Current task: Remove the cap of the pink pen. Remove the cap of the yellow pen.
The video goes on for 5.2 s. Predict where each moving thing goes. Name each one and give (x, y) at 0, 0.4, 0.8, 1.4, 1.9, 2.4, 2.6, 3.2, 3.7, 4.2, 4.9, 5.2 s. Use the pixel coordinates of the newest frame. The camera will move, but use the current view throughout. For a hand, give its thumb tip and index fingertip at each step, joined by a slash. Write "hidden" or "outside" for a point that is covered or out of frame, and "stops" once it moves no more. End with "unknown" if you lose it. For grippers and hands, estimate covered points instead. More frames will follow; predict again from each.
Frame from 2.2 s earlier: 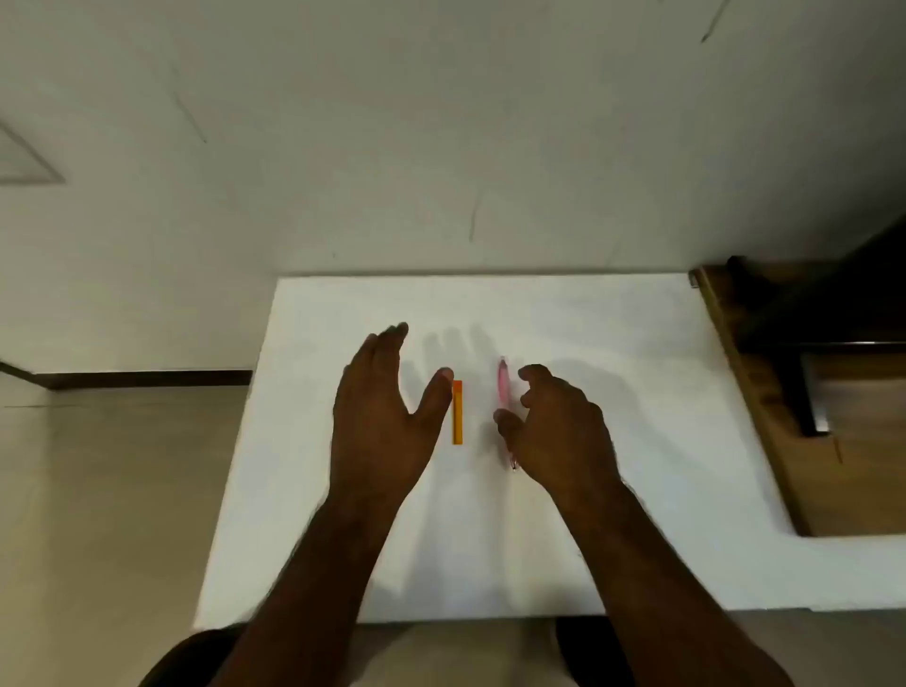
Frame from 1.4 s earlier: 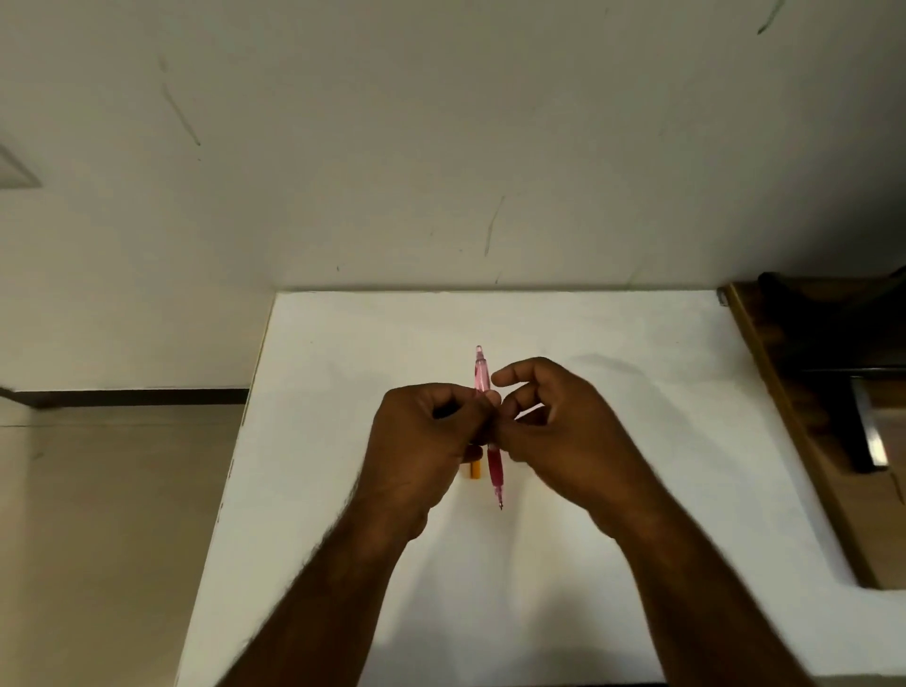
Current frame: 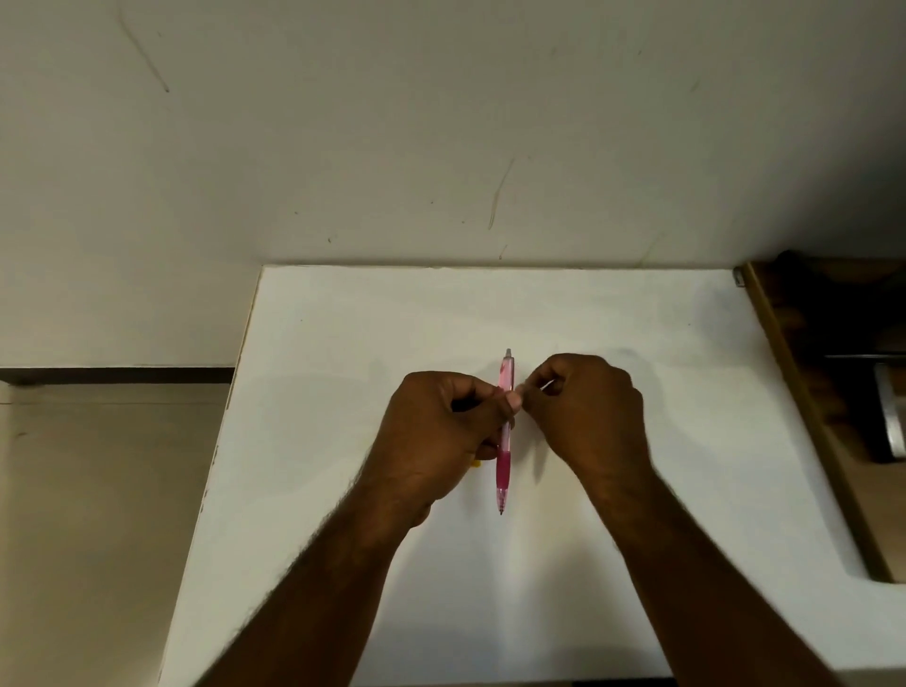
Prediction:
pink mechanical pencil: (505, 432) (505, 436) (507, 442) (506, 449) (509, 442) (522, 441) stops
small translucent pink cap: (519, 374) (522, 392) (527, 394) (536, 399) stops
yellow lead refill tube: (474, 463) (474, 463) (474, 463) (474, 463) (474, 463) (474, 463) (487, 418) (466, 415) (413, 431) (409, 416) (462, 387) (445, 384)
small orange cap: (480, 396) (480, 396) (480, 396) (480, 396) (480, 396) (480, 396) (484, 396) (483, 387) (476, 378) (460, 419) stops
left hand: (516, 390)/(514, 412) (516, 396)/(513, 416) (517, 403)/(515, 424) (520, 409)/(516, 432) (506, 404)/(510, 416) (501, 409)/(460, 411) (490, 417)/(462, 416) (477, 418)/(466, 409) (436, 428)/(434, 413) (437, 416)/(437, 399) (454, 399)/(470, 363) (452, 392)/(458, 358)
right hand: (522, 381)/(529, 387) (515, 381)/(538, 388) (516, 361)/(512, 377) (538, 383)/(562, 407) (515, 441)/(520, 442) (487, 455)/(528, 445) (489, 454)/(534, 445) (492, 375)/(494, 373) (480, 369)/(494, 367) (478, 382)/(470, 380) (485, 397)/(476, 386) (490, 376)/(484, 364)

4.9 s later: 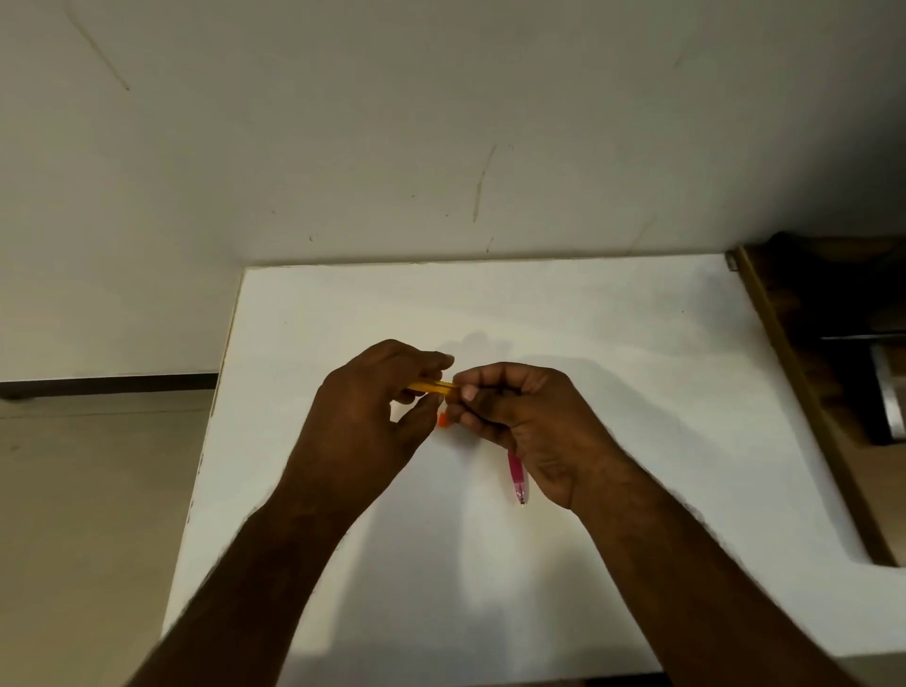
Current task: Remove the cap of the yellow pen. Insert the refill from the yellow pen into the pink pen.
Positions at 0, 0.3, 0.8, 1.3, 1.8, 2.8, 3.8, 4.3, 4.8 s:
pink mechanical pencil: (515, 459) (515, 459) (515, 459) (515, 459) (515, 459) (515, 459) (515, 459) (515, 459) (505, 438)
yellow lead refill tube: (432, 387) (416, 385) (420, 387) (421, 388) (419, 392) (429, 396) (450, 393) stops
thin black pencil lead: hidden hidden hidden hidden (463, 382) (489, 343) (504, 359) (565, 339) (559, 329)
left hand: (433, 398)/(448, 361) (430, 392)/(435, 356) (432, 393)/(440, 359) (432, 395)/(440, 362) (432, 396)/(438, 362) (428, 402)/(428, 357) (490, 364)/(490, 364) (540, 411)/(525, 391) (523, 430)/(514, 429)
right hand: (465, 395)/(455, 384) (469, 373)/(463, 361) (473, 370)/(467, 358) (473, 373)/(474, 365) (474, 371)/(486, 364) (525, 329)/(544, 314) (520, 362)/(513, 362) (585, 336)/(578, 336) (577, 327)/(571, 326)

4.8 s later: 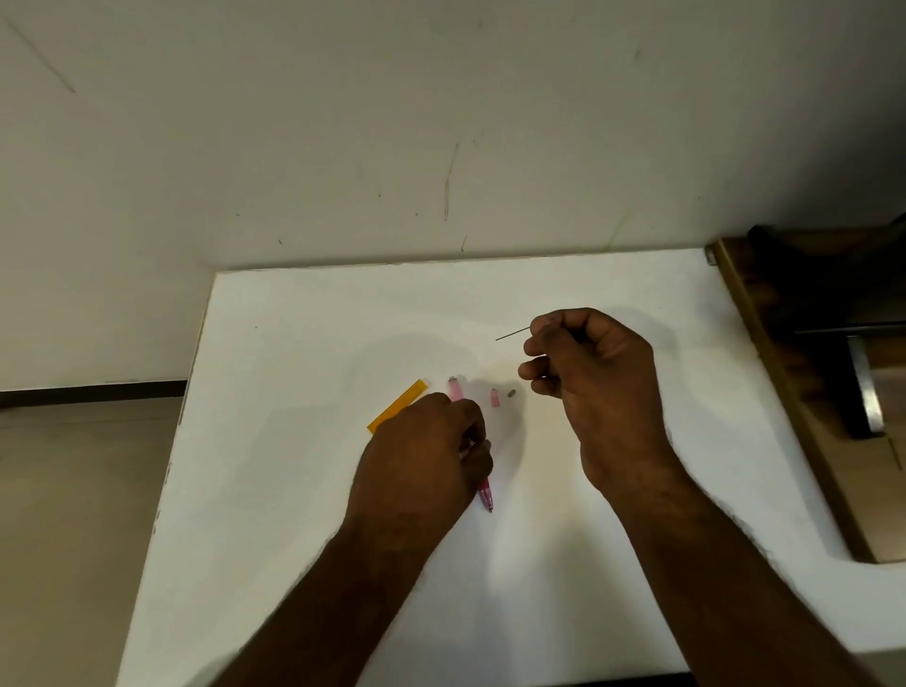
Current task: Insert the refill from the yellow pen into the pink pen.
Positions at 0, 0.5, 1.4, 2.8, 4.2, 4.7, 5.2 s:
pink mechanical pencil: (471, 442) (465, 419) (434, 387) (418, 385) (415, 392) (418, 392) (406, 388)
small translucent pink cap: (494, 398) (494, 398) (494, 398) (494, 398) (494, 398) (490, 382) (485, 365)
tiny grey eraser plug: (511, 392) (511, 392) hidden hidden (481, 379) (489, 371) (479, 368)
thin black pencil lead: (524, 330) (524, 329) (500, 337) hidden hidden hidden hidden
left hand: (493, 433)/(484, 433) (479, 426)/(465, 394) (440, 396)/(449, 373) (420, 395)/(437, 370) (421, 399)/(437, 374) (423, 397)/(438, 370) (416, 395)/(433, 369)
right hand: (542, 328)/(534, 327) (540, 324)/(528, 329) (520, 329)/(509, 337) (504, 361)/(498, 353) (494, 377)/(503, 365) (491, 399)/(495, 399) (501, 364)/(498, 357)

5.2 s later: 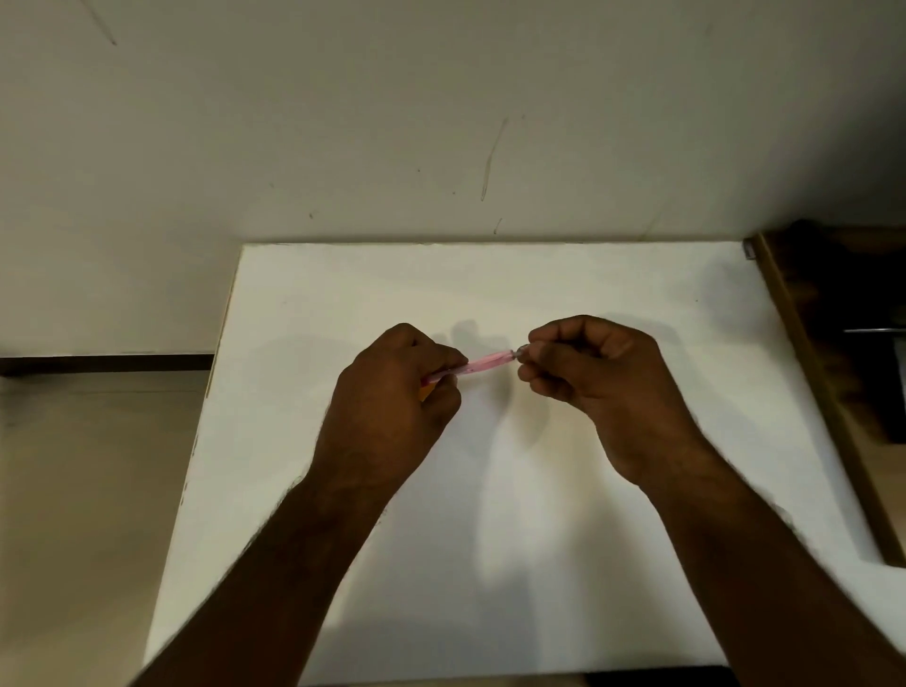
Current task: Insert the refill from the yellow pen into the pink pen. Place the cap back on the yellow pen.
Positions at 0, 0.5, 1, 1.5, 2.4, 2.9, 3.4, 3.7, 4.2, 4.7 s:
pink mechanical pencil: (453, 370) (458, 374) (482, 370) (518, 416) (515, 426) (515, 426) (515, 426) (515, 426) (519, 386) (522, 382)
small translucent pink cap: (521, 351) (516, 358) (530, 321) (509, 347) (508, 346) (508, 345) (508, 345) (508, 345) (507, 348) (549, 315)
yellow lead refill tube: (426, 392) (426, 392) (426, 392) (426, 392) (427, 383) (457, 379) (457, 382) (455, 386) (445, 391) (447, 397)
small orange cap: hidden hidden hidden (448, 407) (481, 375) (500, 356) (496, 364) (487, 374) (460, 368) (449, 364)
left hand: (448, 378)/(467, 353) (451, 382)/(469, 357) (477, 383)/(489, 360) (433, 360)/(429, 344) (436, 386)/(428, 371) (461, 388)/(465, 374) (462, 388)/(467, 375) (456, 396)/(458, 382) (453, 390)/(442, 384) (464, 390)/(437, 376)
right hand: (537, 351)/(536, 343) (528, 360)/(523, 349) (506, 357)/(515, 332) (501, 384)/(518, 372) (473, 372)/(479, 373) (507, 358)/(510, 347) (505, 364)/(506, 356) (499, 369)/(493, 363) (515, 386)/(516, 348) (536, 348)/(536, 321)

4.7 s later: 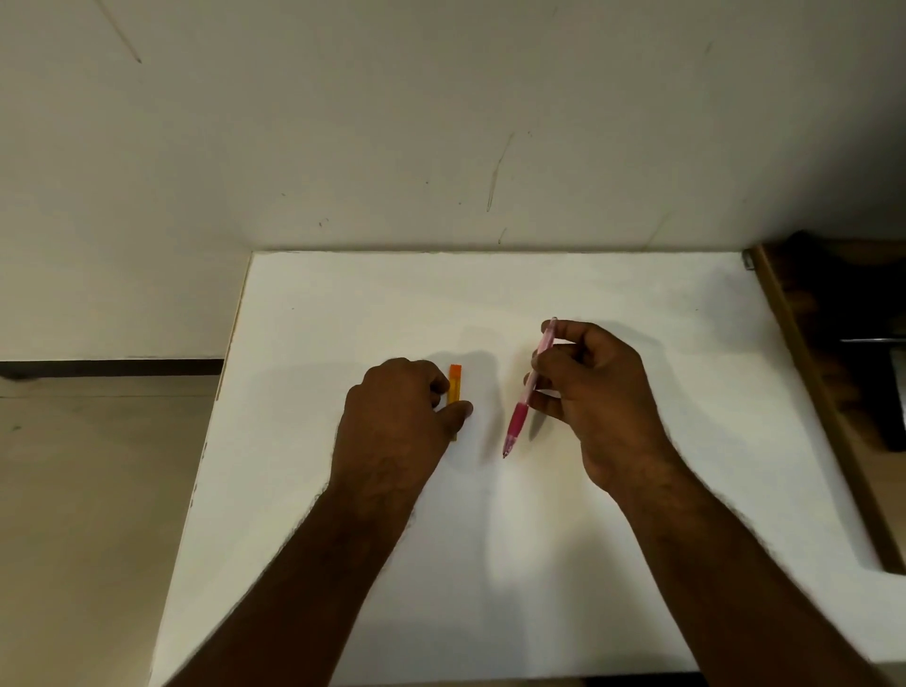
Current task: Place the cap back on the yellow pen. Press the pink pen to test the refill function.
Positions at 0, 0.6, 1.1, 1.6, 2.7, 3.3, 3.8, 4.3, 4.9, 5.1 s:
pink mechanical pencil: (529, 388) (530, 373) (765, 572) (704, 386) (601, 338) (611, 343) (607, 350) (618, 345) (605, 348) (603, 350)
small translucent pink cap: (553, 323) (549, 303) (749, 392) hidden hidden (672, 309) (675, 316) (678, 322) (665, 323) (665, 321)
left hand: (470, 396)/(443, 382) (465, 377)/(428, 370) (401, 350)/(442, 339) (394, 293)/(493, 277) (416, 337)/(420, 285) (429, 334)/(431, 291) (429, 339)/(440, 300) (432, 335)/(444, 308) stops
right hand: (540, 355)/(541, 328) (544, 334)/(542, 301) (749, 362)/(709, 404) (708, 310)/(688, 341) (655, 306)/(641, 325) (661, 303)/(643, 322) (663, 311)/(643, 331) (671, 309)/(651, 328) (661, 308)/(639, 318) (659, 309)/(635, 320)

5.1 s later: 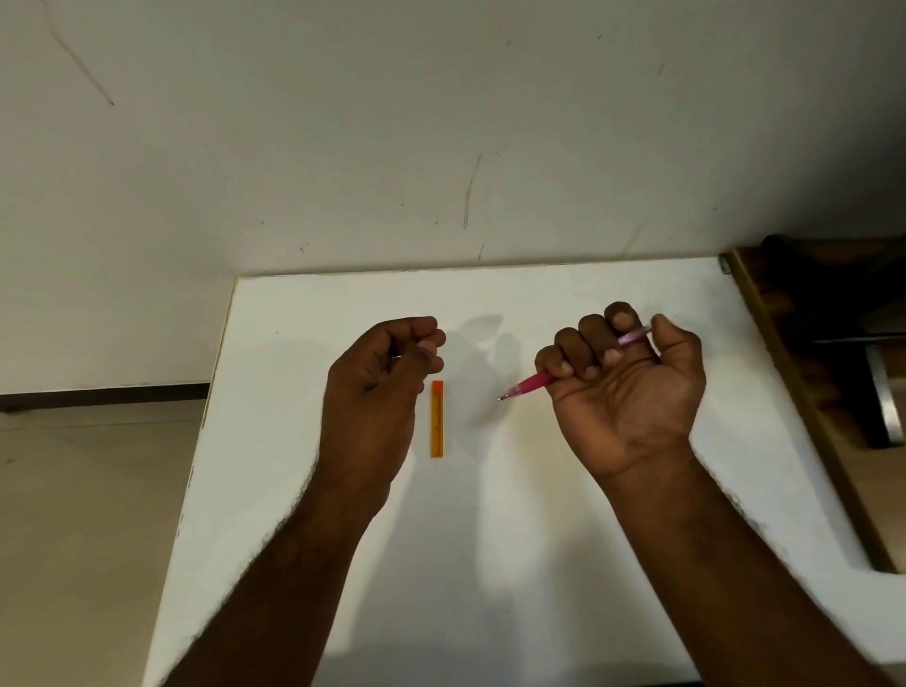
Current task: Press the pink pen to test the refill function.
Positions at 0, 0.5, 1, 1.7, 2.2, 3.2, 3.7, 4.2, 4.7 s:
pink mechanical pencil: (576, 364) (559, 371) (541, 373) (544, 366) (541, 374) (543, 374) stops
small translucent pink cap: (646, 329) (625, 334) (604, 329) (607, 319) (602, 327) (606, 328) (617, 329) (601, 302) (612, 326)
right hand: (641, 316)/(615, 329) (624, 320)/(600, 336) (600, 316)/(575, 333) (598, 312)/(575, 327) (597, 318)/(579, 337) (600, 321)/(575, 342) (611, 321)/(586, 346) (586, 309)/(574, 314) (610, 319)/(577, 351)

